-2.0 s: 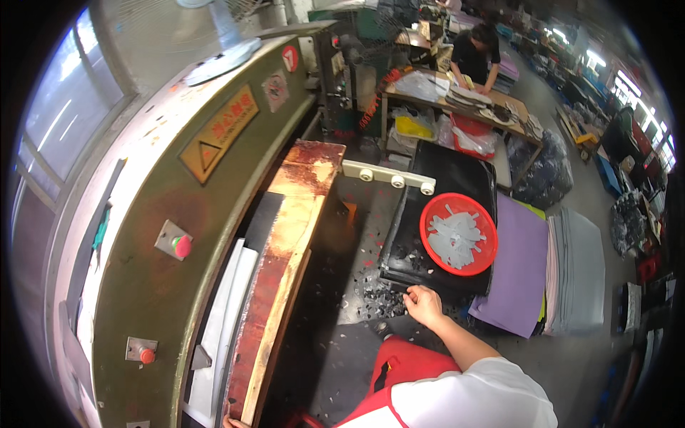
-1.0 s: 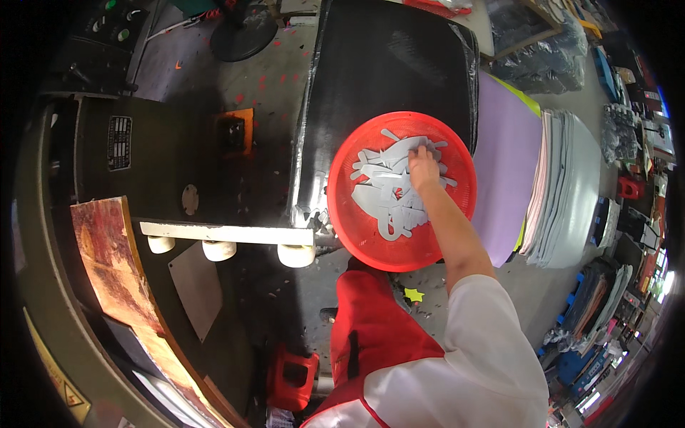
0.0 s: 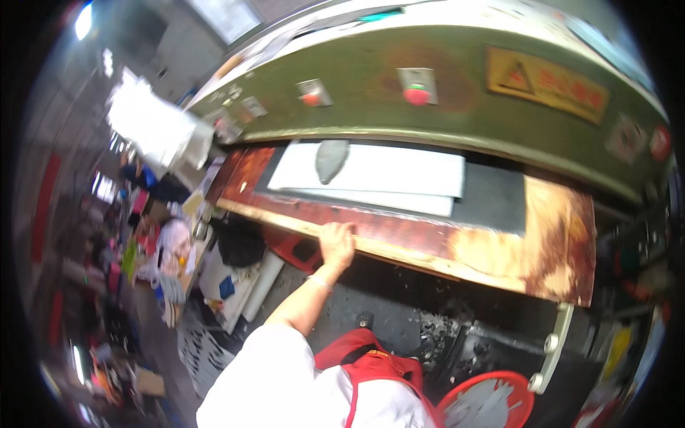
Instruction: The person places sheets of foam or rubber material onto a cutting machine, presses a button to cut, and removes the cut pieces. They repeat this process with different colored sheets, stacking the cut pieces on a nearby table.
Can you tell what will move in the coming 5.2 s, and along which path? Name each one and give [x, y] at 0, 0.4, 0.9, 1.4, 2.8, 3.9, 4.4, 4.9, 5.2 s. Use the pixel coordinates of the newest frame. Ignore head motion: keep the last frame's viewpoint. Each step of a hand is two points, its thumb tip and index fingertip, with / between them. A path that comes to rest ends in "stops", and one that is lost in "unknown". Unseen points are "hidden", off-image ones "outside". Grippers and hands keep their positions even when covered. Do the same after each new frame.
gray sole-shaped cutting die: [332, 159] [332, 159] [332, 159] [336, 173] hidden [366, 175] [403, 178] [404, 156] [406, 153]
gray rubber sheet: [380, 171] [380, 171] [380, 171] [356, 188] [356, 160] [345, 177] [347, 185] [349, 161] [354, 153]
red-brown wooden sliding table: [401, 228] [359, 224] [307, 229] [302, 239] [350, 163] [310, 213] [310, 213] [324, 174] [358, 171]
left hand: [350, 231]/[352, 225] [360, 247]/[361, 238] [315, 234]/[318, 227] [299, 215]/[300, 200] [308, 171]/[310, 170] [279, 188]/[280, 178] [275, 196]/[277, 186] [283, 168]/[286, 160] [309, 172]/[311, 164]
right hand: [471, 415]/[472, 412] [470, 363]/[472, 360] [337, 202]/[359, 175] [321, 196]/[349, 171] [417, 102]/[450, 90] [340, 194]/[355, 163] [373, 202]/[391, 167] [382, 145]/[412, 116] [411, 76]/[446, 65]

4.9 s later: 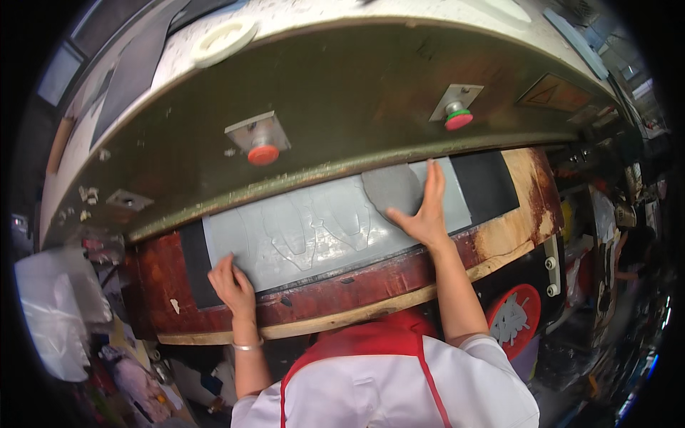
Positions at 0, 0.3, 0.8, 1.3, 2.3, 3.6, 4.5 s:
gray sole-shaped cutting die: [393, 189] [392, 183] [392, 183] [392, 183] [420, 215] hidden [411, 184]
gray rubber sheet: [332, 225] [326, 205] [326, 205] [326, 205] [332, 263] [289, 303] [289, 303]
red-brown wooden sliding table: [348, 287] [349, 234] [346, 222] [344, 266] [349, 344] [237, 263] [254, 283]
left hand: [233, 270]/[230, 256] [274, 258]/[271, 246] [267, 245]/[268, 238] [289, 298]/[289, 297] [262, 316]/[255, 300] [283, 261]/[278, 256] [274, 337]/[266, 332]
right hand: [395, 204]/[436, 159] [449, 106]/[499, 98] [403, 202]/[429, 177] [413, 256]/[417, 250] [419, 271]/[441, 235] [448, 123]/[497, 115] [401, 256]/[406, 250]

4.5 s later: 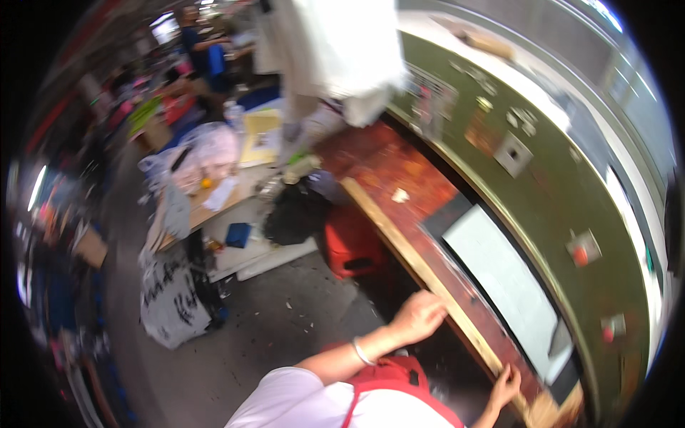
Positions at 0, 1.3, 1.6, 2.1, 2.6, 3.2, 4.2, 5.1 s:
gray sole-shaped cutting die: [559, 339] [541, 357] [545, 353] [552, 346] hidden hidden hidden [497, 334]
red-brown wooden sliding table: [455, 273] [393, 227] stops
left hand: [444, 311]/[446, 303] outside outside outside outside outside [207, 352]/[214, 346] [170, 259]/[175, 250]
right hand: [509, 366]/[511, 367] [509, 379]/[536, 376] [514, 379]/[538, 374] [519, 375]/[541, 374] [507, 357]/[530, 353] [500, 353]/[520, 345] [438, 317]/[456, 304] [340, 278]/[346, 246]

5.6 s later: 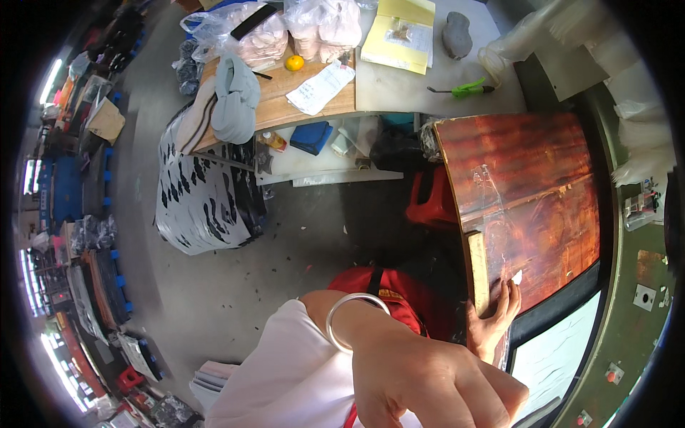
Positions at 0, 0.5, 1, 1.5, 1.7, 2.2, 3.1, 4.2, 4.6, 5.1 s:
gray sole-shaped cutting die: [542, 412] [542, 412] [542, 412] [542, 412] [542, 412] [542, 412] outside outside outside outside
gray rubber sheet: [554, 358] [554, 358] [554, 358] [554, 358] [554, 358] [554, 358] [554, 358] [554, 358] [529, 381] [534, 377]
left hand: outside [374, 427]/[392, 421] [379, 206]/[376, 195] [414, 142]/[411, 139] [413, 154]/[409, 153] [385, 183]/[381, 170] [503, 376]/[520, 379] [521, 374]/[536, 369] [520, 378]/[539, 377] [491, 424]/[511, 421]
right hand: [474, 305]/[505, 281] [474, 307]/[504, 283] [471, 308]/[501, 287] [469, 308]/[500, 288] [469, 309]/[500, 290] [463, 310]/[492, 290] [508, 414]/[514, 425] outside [488, 423]/[498, 422] [489, 419]/[511, 412]

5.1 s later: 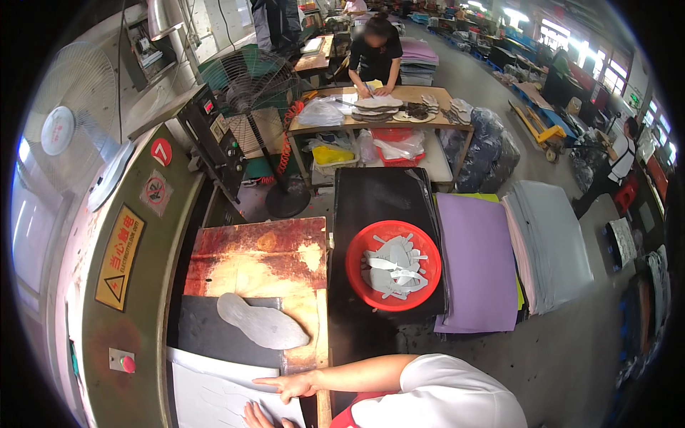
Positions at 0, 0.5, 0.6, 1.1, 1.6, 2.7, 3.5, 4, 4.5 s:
gray rubber sheet: [230, 398] [233, 405] [231, 408] [244, 417] outside [238, 426] [238, 422] [245, 423] [245, 426]
stack of gray cut sole pieces: hidden [272, 402] [268, 401] [200, 422] outside hidden outside outside outside
left hand: [288, 419]/[255, 405] [274, 412]/[259, 395] [274, 411]/[260, 393] outside outside/[242, 427] unknown
right hand: [288, 403]/[252, 383] [291, 405]/[280, 396] [290, 401]/[291, 398] [284, 385]/[285, 385] [298, 410]/[294, 408] [287, 418]/[286, 416] outside outside outside

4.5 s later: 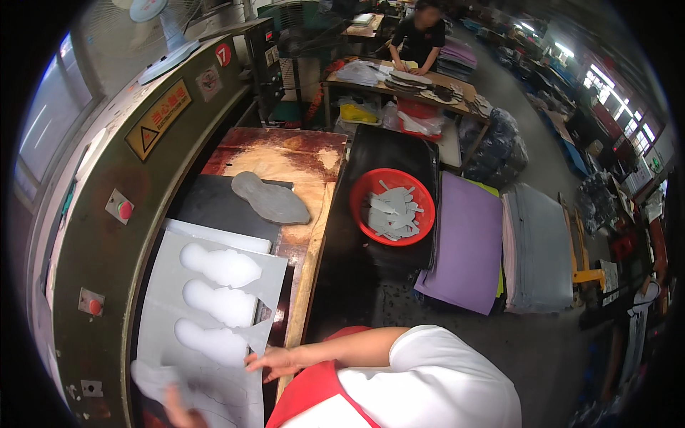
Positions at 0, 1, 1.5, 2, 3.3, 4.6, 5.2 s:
gray rubber sheet: [210, 326] [210, 327] [209, 325] [210, 330] [205, 343] [172, 365] [172, 365]
stack of gray cut sole pieces: [158, 382] [219, 390] [176, 396] hidden [215, 413] [186, 305] [267, 264]
left hand: [176, 395]/[167, 382] [232, 398]/[216, 391] [169, 405]/[166, 401] unknown
right hand: [245, 368]/[242, 364] [238, 394]/[234, 391] [244, 384]/[244, 388] [248, 389]/[246, 386] [242, 416]/[235, 413] [221, 329]/[215, 290] [287, 279]/[290, 238]

